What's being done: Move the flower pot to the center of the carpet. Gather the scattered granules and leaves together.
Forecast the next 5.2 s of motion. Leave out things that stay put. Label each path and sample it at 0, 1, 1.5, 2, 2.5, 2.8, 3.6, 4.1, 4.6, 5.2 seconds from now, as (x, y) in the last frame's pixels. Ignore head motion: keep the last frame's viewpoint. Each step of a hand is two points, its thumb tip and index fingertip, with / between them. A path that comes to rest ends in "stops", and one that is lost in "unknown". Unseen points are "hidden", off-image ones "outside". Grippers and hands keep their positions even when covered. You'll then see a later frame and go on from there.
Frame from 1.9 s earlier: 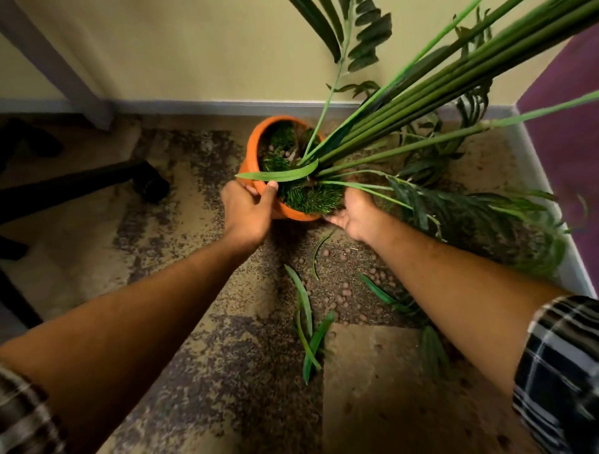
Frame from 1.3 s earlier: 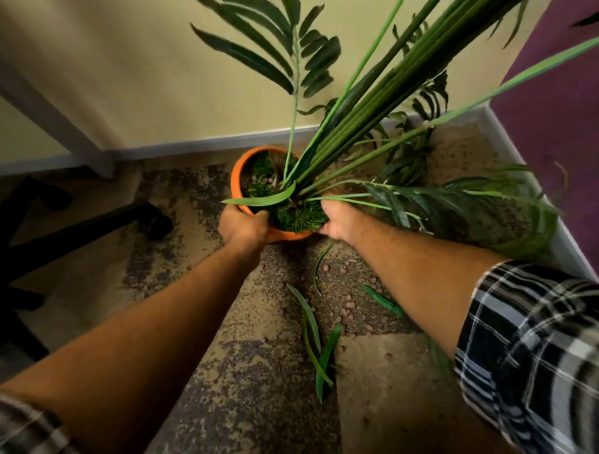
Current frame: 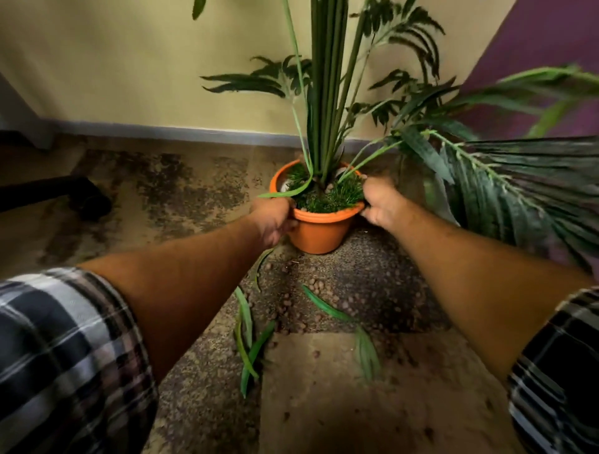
orange pot with palm plant: (318, 204) (298, 195) stops
brown clay granules: (329, 301) (329, 301) (329, 301) (329, 301) (329, 301) (315, 315) (308, 310) (308, 310) (308, 310) (315, 310)
left hand: (290, 208)/(292, 203) (274, 193)/(274, 199) (220, 274)/(204, 265) (232, 326)/(225, 287) (224, 292)/(215, 265) (271, 311)/(264, 281) (209, 287)/(176, 268) (273, 296)/(257, 263) (246, 256)/(225, 233) (274, 281)/(271, 260)
right hand: (344, 182)/(337, 179) (350, 190)/(336, 190) (315, 269)/(309, 273) (237, 268)/(234, 244) (300, 286)/(301, 277) (306, 282)/(314, 255) (344, 296)/(366, 270) (335, 252)/(352, 232) (300, 271)/(303, 245) (324, 269)/(333, 244)

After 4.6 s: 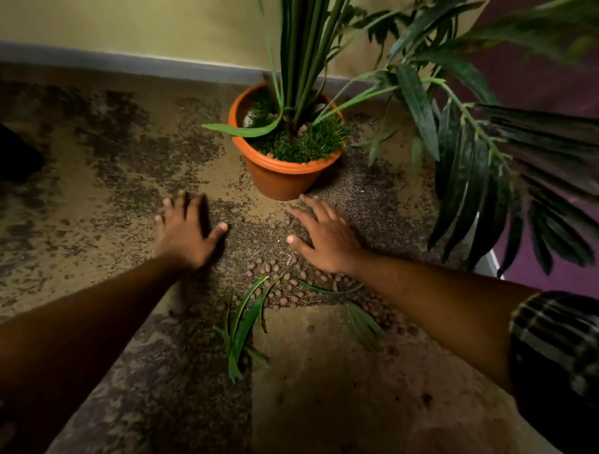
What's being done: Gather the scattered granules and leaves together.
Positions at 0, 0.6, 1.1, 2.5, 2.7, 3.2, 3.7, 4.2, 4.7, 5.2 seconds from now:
brown clay granules: (299, 286) (305, 279) (313, 276) (313, 276) (313, 276) (327, 280) (338, 289) (336, 283) (326, 284) (326, 284)
bunch of long green leaves: (243, 328) (243, 328) (246, 326) (311, 309) (302, 315) (311, 308) (306, 316) (340, 319) (348, 347) (348, 347)
bunch of green leaves: (358, 316) (358, 316) (358, 316) (358, 316) (358, 316) (358, 316) (358, 316) (360, 318) (338, 289) (338, 289)
left hand: (224, 223)/(196, 195) (260, 252)/(255, 227) (250, 292)/(245, 255) (296, 316)/(281, 272) (281, 373)/(263, 313) (307, 333)/(281, 282) (308, 400)/(285, 311) (352, 338)/(329, 282) (296, 411)/(327, 383) (291, 382)/(314, 345)
right hand: (290, 238)/(292, 208) (316, 236)/(325, 206) (409, 238)/(435, 221) (438, 304)/(446, 281) (464, 355)/(481, 328) (453, 308)/(467, 288) (417, 331)/(429, 298) (366, 341)/(381, 302) (376, 372)/(398, 329) (392, 363)/(398, 326)

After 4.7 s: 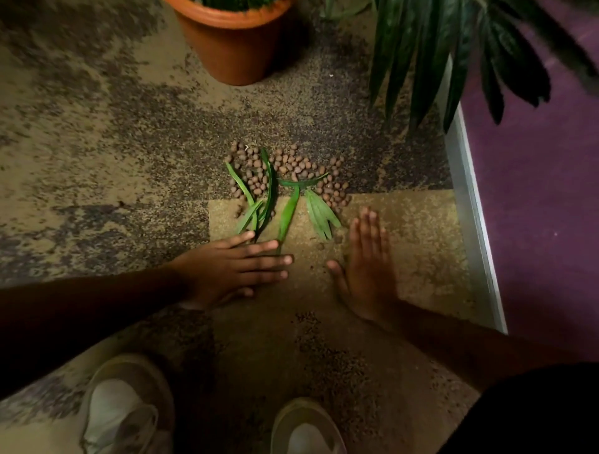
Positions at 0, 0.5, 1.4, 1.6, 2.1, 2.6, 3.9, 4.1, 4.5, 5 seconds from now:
brown clay granules: (285, 176) (285, 176) (285, 176) (285, 176) (301, 176) (300, 175) (300, 175) (300, 175) (300, 175) (287, 173)
bunch of long green leaves: (262, 201) (262, 201) (262, 201) (262, 201) (282, 181) (276, 178) (276, 178) (276, 178) (276, 178) (275, 185)
bunch of green leaves: (318, 210) (318, 210) (318, 210) (318, 210) (318, 210) (318, 210) (318, 210) (318, 210) (318, 210) (295, 173)
left hand: (254, 288)/(284, 265) (245, 263)/(265, 227) (200, 223)/(198, 182) (207, 175)/(173, 142) (273, 209)/(249, 165) (275, 218)/(255, 173) (277, 221)/(254, 178) (277, 220)/(254, 176) (277, 219)/(253, 174) (254, 180)/(227, 140)
right hand: (332, 255)/(358, 219) (346, 245)/(356, 213) (436, 293)/(461, 275) (403, 312)/(443, 303) (409, 310)/(436, 289) (418, 318)/(460, 309) (384, 156)/(411, 136) (344, 169)/(358, 145) (347, 173)/(367, 148) (316, 187)/(338, 156)

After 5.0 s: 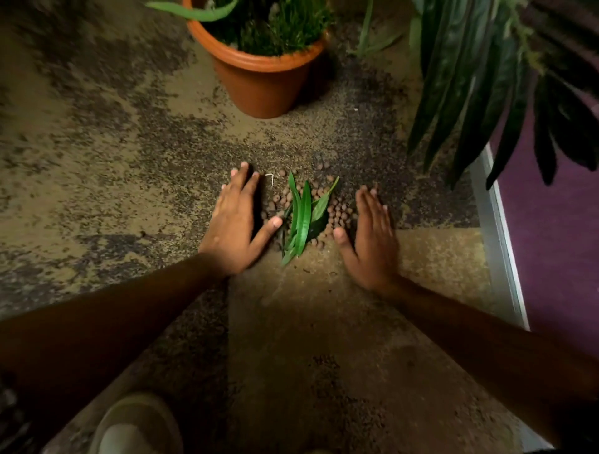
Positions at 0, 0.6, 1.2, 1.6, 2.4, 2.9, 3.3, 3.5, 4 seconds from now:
left hand: (278, 216)/(252, 173) (271, 185)/(269, 151) (259, 155)/(245, 115) (256, 155)/(244, 117) (253, 154)/(246, 123) (252, 152)/(245, 124) stops
right hand: (340, 223)/(362, 191) (325, 150)/(325, 126) (373, 65)/(415, 48) (366, 72)/(378, 72) (358, 60)/(374, 48) (343, 82)/(353, 85) (355, 102)/(355, 101) (335, 136)/(335, 138) (366, 118)/(379, 97)

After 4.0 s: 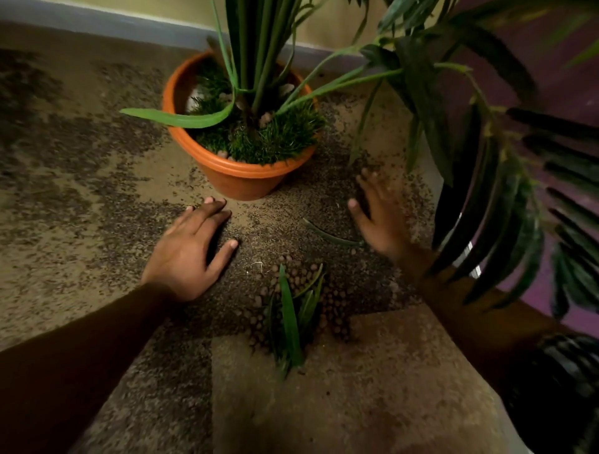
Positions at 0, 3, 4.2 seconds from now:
brown clay granules: (296, 304) (296, 304) (306, 325)
bunch of long green leaves: (286, 320) (286, 320) (283, 337)
left hand: (233, 240)/(226, 211) (235, 242)/(210, 200) (288, 347)/(257, 285)
right hand: (351, 199)/(360, 176) (330, 157)/(322, 152) (335, 289)/(324, 268)

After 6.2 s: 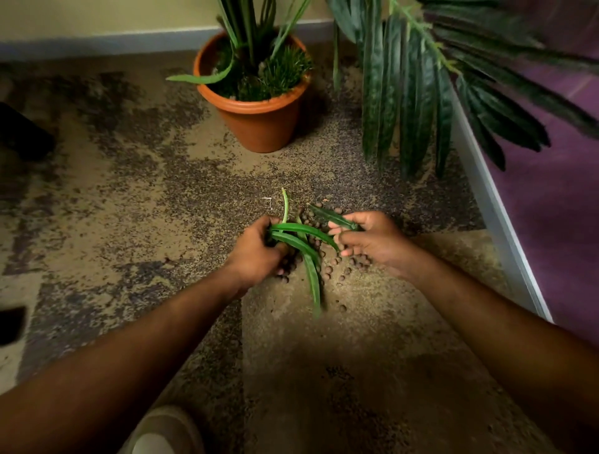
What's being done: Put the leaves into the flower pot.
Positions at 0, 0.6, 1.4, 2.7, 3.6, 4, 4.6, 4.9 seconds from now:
bunch of long green leaves: (295, 242) (297, 239) (302, 241) (222, 80) (202, 25) (227, 25) (226, 44) (226, 53)
bunch of green leaves: (337, 221) (326, 249) (341, 207) (291, 84) (308, 21) (329, 81) (269, 50) (274, 55)
left hand: (286, 246)/(288, 233) (299, 246)/(304, 237) (288, 231)/(280, 212) (272, 79)/(280, 88) (217, 48)/(206, 44) (242, 61)/(220, 43) (243, 83)/(234, 54) (227, 72)/(222, 43)
right hand: (335, 241)/(332, 226) (300, 251)/(305, 235) (344, 217)/(334, 223) (283, 84)/(282, 101) (296, 32)/(283, 26) (308, 82)/(285, 94) (251, 8)/(235, 18) outside

